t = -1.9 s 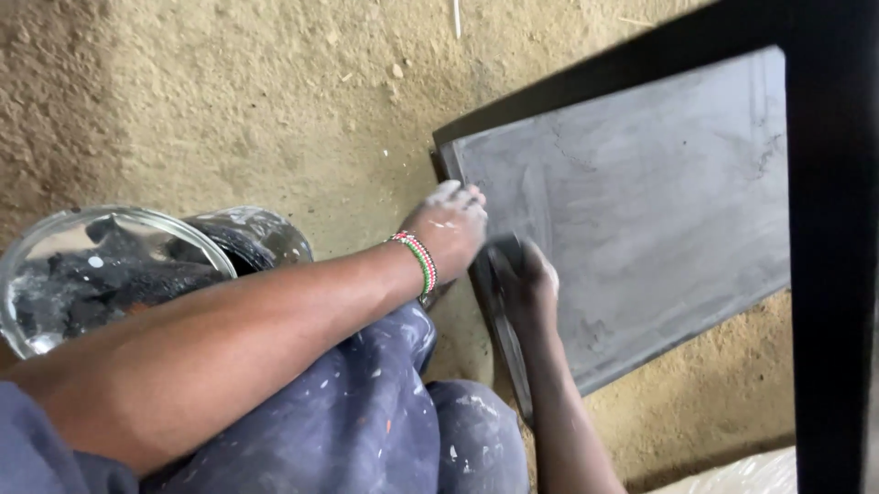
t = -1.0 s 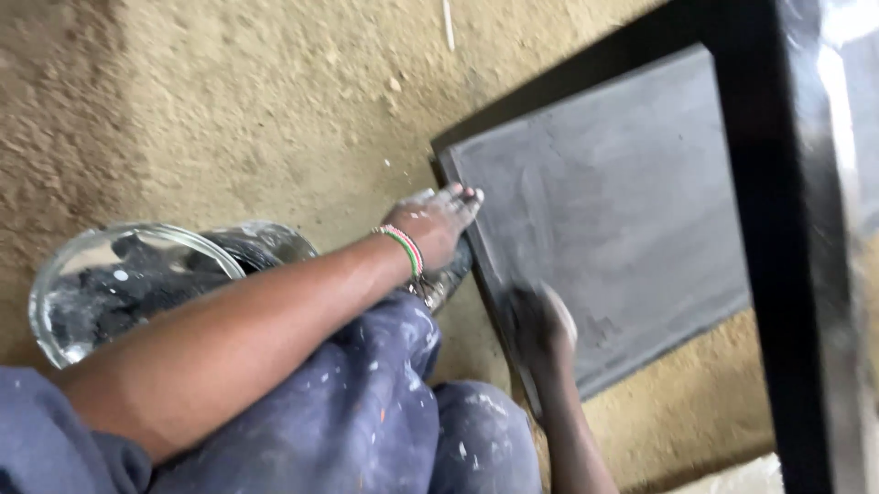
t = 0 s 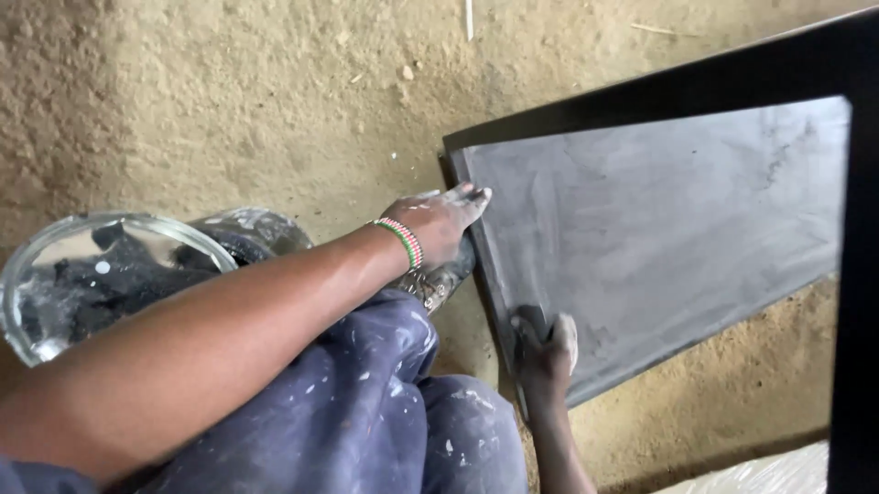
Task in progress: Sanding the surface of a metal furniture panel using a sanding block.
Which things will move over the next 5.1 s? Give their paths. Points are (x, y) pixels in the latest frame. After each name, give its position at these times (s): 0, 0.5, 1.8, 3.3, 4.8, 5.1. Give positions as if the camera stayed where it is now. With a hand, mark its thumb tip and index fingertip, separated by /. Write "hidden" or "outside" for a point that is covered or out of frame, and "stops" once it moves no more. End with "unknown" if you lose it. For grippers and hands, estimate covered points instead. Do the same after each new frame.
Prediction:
dark grey sanding pad: (530, 322) (518, 296) (519, 296) (504, 247) (451, 237) (451, 235)
left hand: (448, 225)/(480, 197) (445, 230)/(479, 198) (455, 256)/(483, 243) (437, 192)/(429, 180) (433, 189)/(429, 173) (442, 195)/(433, 177)
right hand: (509, 321)/(536, 328) (499, 295)/(526, 285) (516, 286)/(524, 299) (492, 246)/(495, 243) (446, 250)/(447, 225) (445, 250)/(449, 223)

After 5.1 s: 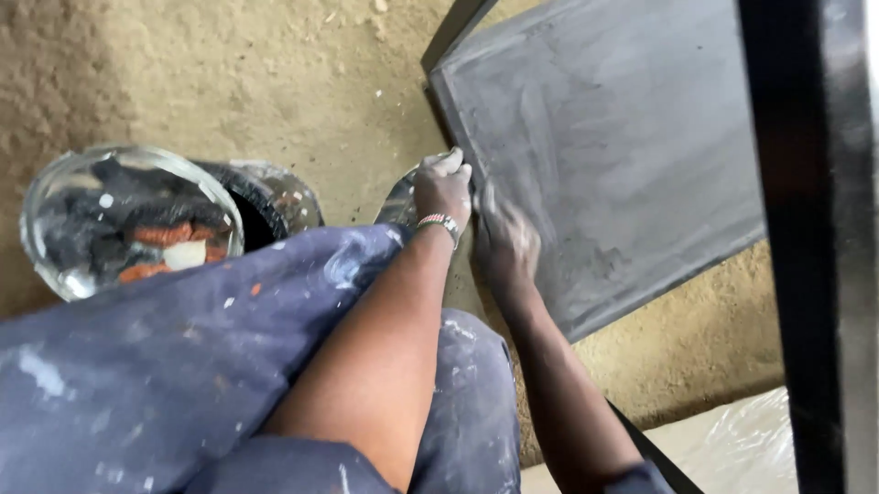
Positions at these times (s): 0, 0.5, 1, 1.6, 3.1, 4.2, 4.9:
dark grey sanding pad: (482, 202) (485, 178) (499, 237) (488, 200) (500, 224) (511, 228) (514, 236)
left hand: (469, 167)/(458, 150) (462, 148)/(457, 170) (474, 166)/(463, 158) (477, 169)/(464, 162) (481, 164)/(467, 163) (497, 181)/(468, 158) (494, 178)/(466, 157)
right hand: (478, 216)/(480, 190) (473, 199)/(486, 169) (495, 254)/(498, 221) (482, 213)/(482, 194) (499, 232)/(497, 214) (512, 213)/(510, 207) (514, 230)/(516, 221)

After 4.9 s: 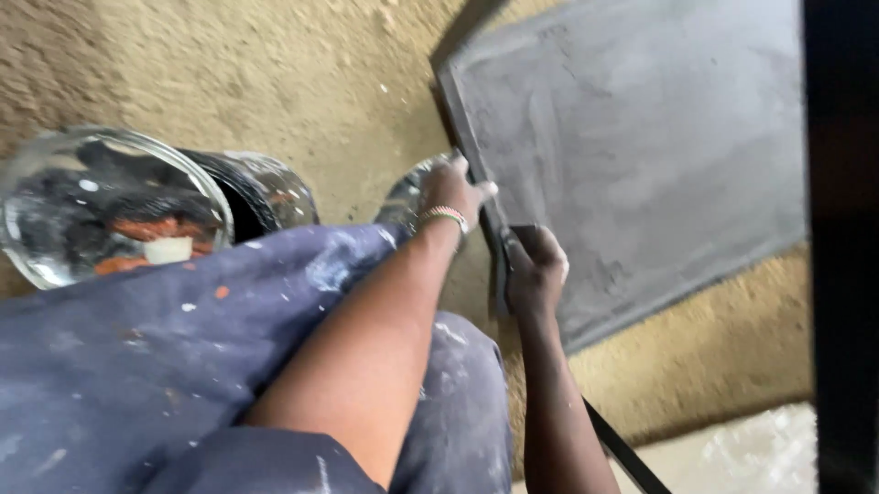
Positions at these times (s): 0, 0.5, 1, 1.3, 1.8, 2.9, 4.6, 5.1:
dark grey sanding pad: (511, 250) (514, 225) (521, 241) (527, 281) (530, 292) (496, 206) (556, 293) (556, 283)
left hand: (495, 189)/(468, 166) (490, 190)/(463, 165) (488, 186)/(463, 165) (494, 218)/(443, 154) (488, 215)/(449, 158) (466, 176)/(455, 173) (464, 163)/(472, 148) (447, 178)/(468, 144)
right hand: (512, 244)/(515, 235) (503, 225)/(521, 217) (512, 245)/(517, 242) (504, 272)/(526, 277) (516, 286)/(530, 295) (485, 201)/(499, 211) (545, 296)/(553, 293) (541, 285)/(549, 270)

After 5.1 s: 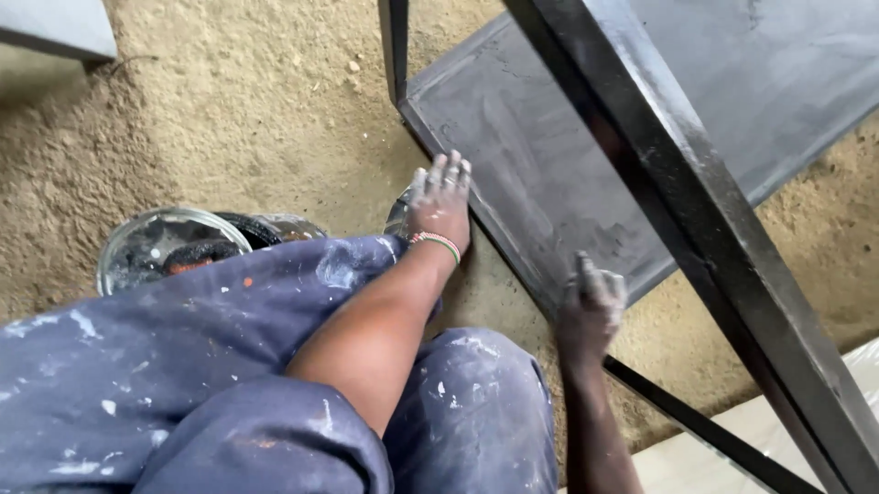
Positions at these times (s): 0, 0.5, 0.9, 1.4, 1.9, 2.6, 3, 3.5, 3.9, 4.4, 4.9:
dark grey sanding pad: (580, 272) (493, 219) (527, 219) (534, 238) (545, 267) (528, 234) (527, 234) (540, 264) (538, 264) (511, 205) (524, 218)
left hand: (456, 200)/(468, 166) (466, 191)/(468, 165) (486, 233)/(504, 219) (473, 221)/(468, 175) (471, 201)/(467, 192) (473, 205)/(468, 198) (468, 202)/(461, 193) (469, 206)/(466, 201) (475, 207)/(467, 202) (479, 207)/(466, 201) (475, 205)/(461, 190)
right hand: (565, 277)/(569, 261) (490, 240)/(493, 206) (529, 242)/(525, 225) (536, 251)/(550, 231) (538, 261)/(544, 261) (518, 227)/(535, 232) (517, 228)/(533, 237) (523, 253)/(542, 268) (526, 245)/(547, 259) (489, 206)/(512, 228) (509, 210)/(524, 217)

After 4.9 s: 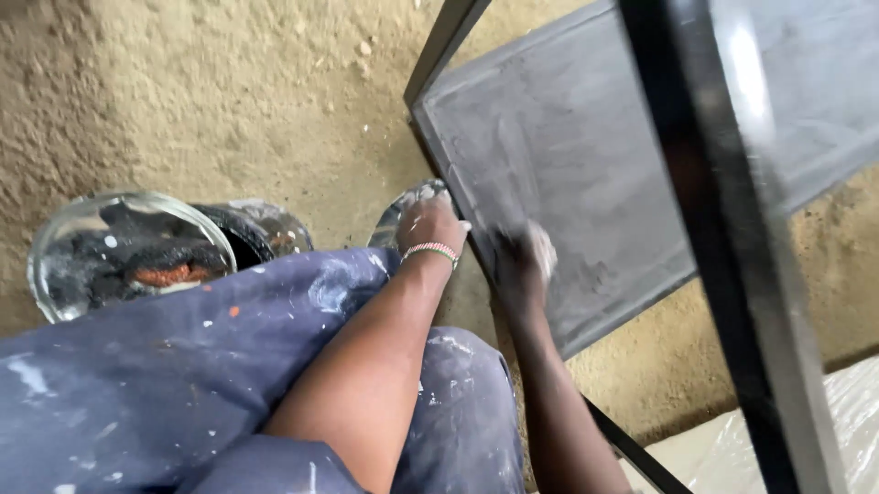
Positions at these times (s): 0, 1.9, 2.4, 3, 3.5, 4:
dark grey sanding pad: (508, 244) hidden hidden hidden hidden (478, 232)
left hand: (460, 223)/(446, 204) (450, 206)/(455, 202) (439, 225)/(460, 196) (441, 230)/(469, 200) (446, 212)/(463, 184) (453, 214)/(469, 183)
right hand: (495, 234)/(508, 242) (460, 257)/(456, 239) (465, 276)/(477, 242) (490, 317)/(504, 306) (479, 297)/(495, 272) (467, 264)/(478, 235)

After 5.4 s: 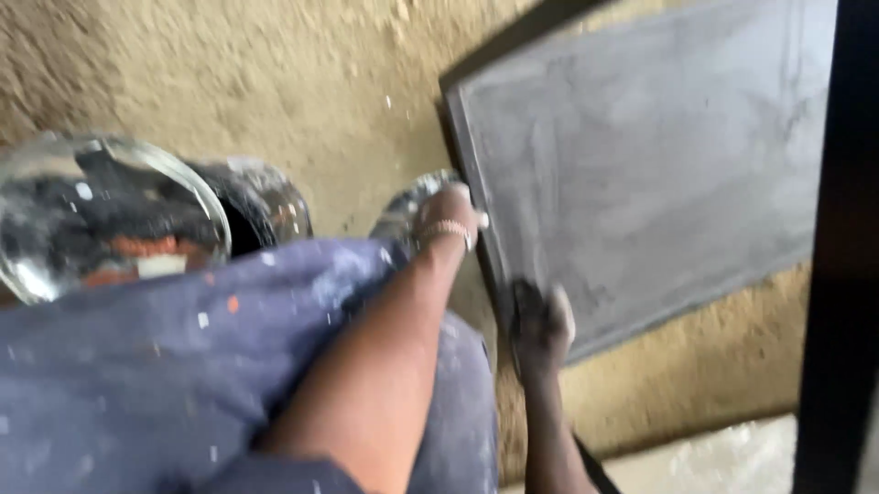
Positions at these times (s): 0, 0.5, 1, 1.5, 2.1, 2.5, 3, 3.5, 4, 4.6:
dark grey sanding pad: (523, 299) (502, 225) (513, 264) (529, 310) (501, 303) (496, 295) (484, 256) (475, 239) (488, 276) (505, 232)
left hand: (477, 219)/(465, 209) (471, 214)/(465, 215) (467, 207)/(462, 207) (484, 215)/(460, 215) (465, 212)/(462, 222) (464, 213)/(459, 226) (468, 202)/(458, 220) (467, 188)/(454, 223) (456, 175)/(445, 208) (472, 185)/(455, 222)
right hand: (510, 286)/(522, 286) (491, 234)/(504, 247) (500, 252)/(514, 273) (514, 302)/(525, 311) (494, 312)/(504, 290) (494, 301)/(490, 285) (480, 272)/(485, 247) (472, 268)/(474, 238) (484, 284)/(484, 262) (496, 233)/(508, 232)

